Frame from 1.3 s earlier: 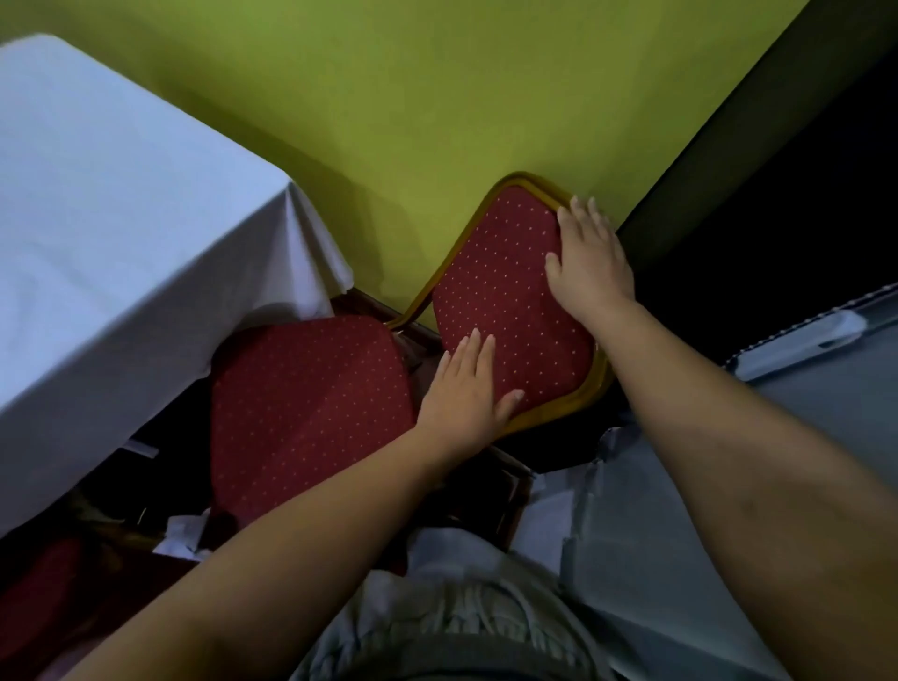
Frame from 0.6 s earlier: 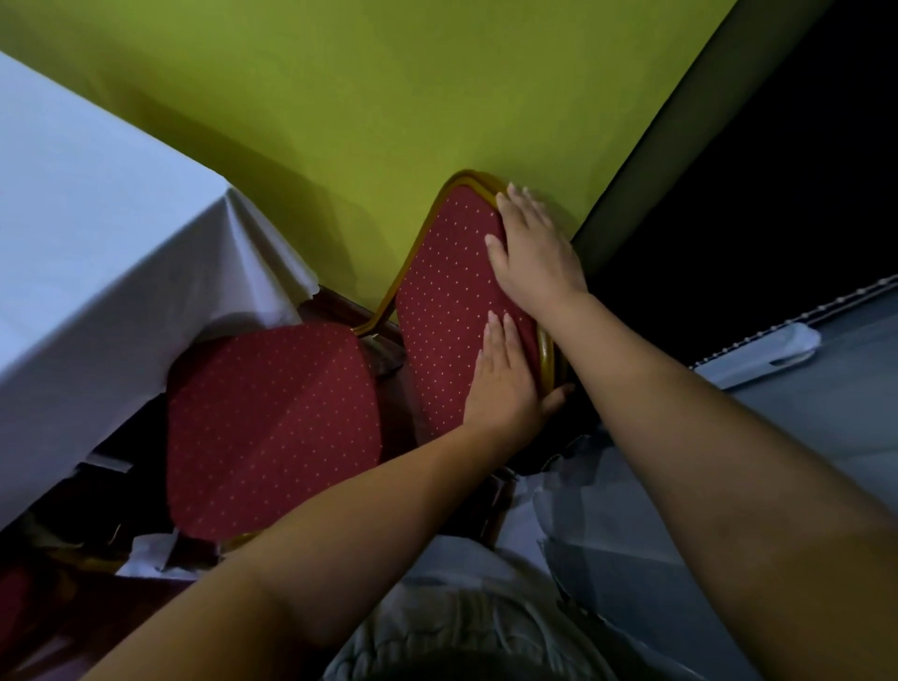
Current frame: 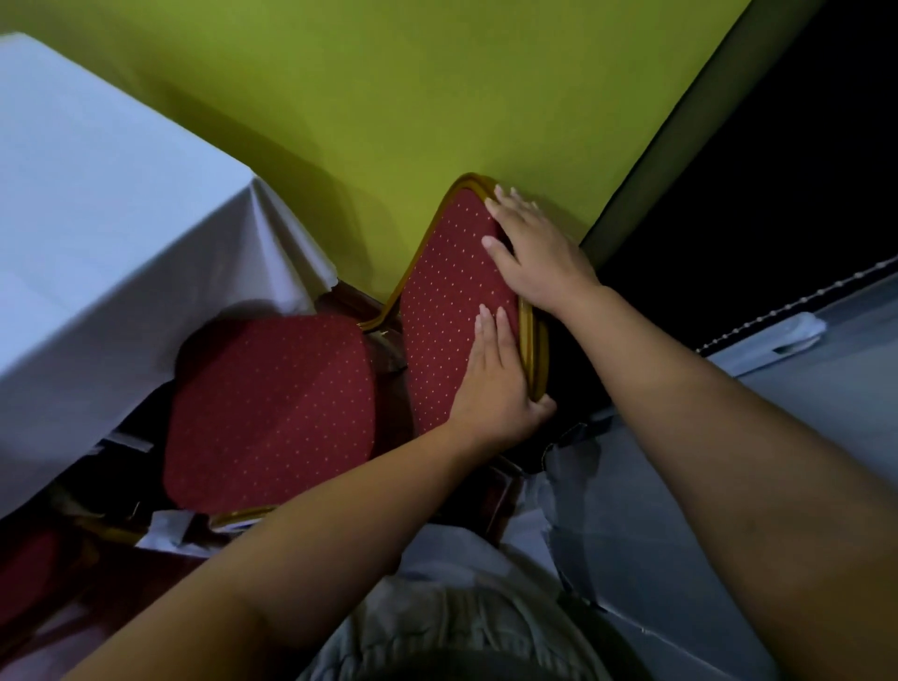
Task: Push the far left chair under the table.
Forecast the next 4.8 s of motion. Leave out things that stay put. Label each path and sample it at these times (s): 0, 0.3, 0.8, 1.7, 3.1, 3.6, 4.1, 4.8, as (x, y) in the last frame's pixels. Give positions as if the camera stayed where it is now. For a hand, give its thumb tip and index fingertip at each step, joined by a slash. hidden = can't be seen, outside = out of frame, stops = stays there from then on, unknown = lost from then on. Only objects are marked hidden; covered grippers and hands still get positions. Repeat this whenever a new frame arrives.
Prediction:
red padded chair with gold frame: (376, 365) (339, 387) (249, 462) (144, 557) (35, 643) (11, 660) (10, 657) (45, 618)
left hand: (551, 394)/(496, 311) (502, 428)/(456, 334) (396, 531)/(370, 415) (262, 568)/(223, 486) outside/(53, 655) outside/(33, 675) outside/(28, 656) (74, 658)/(84, 571)
right hand: (486, 234)/(489, 195) (445, 251)/(451, 210) (368, 320)/(386, 270) (271, 406)/(281, 343) (129, 521)/(150, 472) (120, 534)/(139, 467) (110, 540)/(125, 480) (195, 461)/(174, 417)

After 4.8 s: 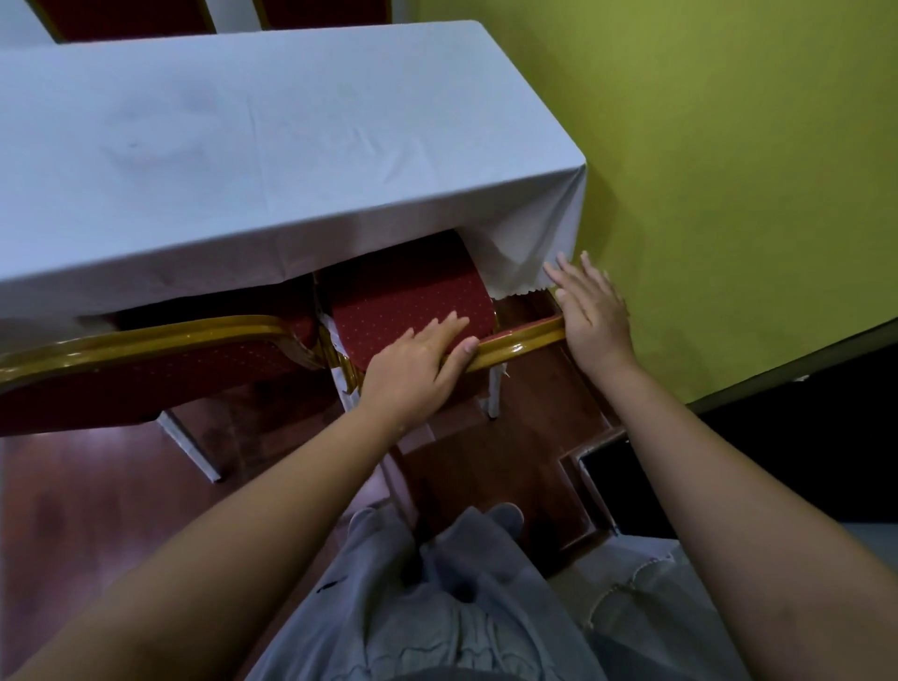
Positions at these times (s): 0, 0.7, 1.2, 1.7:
red padded chair with gold frame: (438, 323) (452, 306) (465, 285) (458, 254)
left hand: (476, 341)/(468, 311) (458, 280)/(434, 252) (446, 250)/(422, 223) (442, 210)/(422, 188)
right hand: (564, 287)/(548, 261) (549, 259)/(530, 240) (538, 233)/(515, 214) (529, 194)/(507, 175)

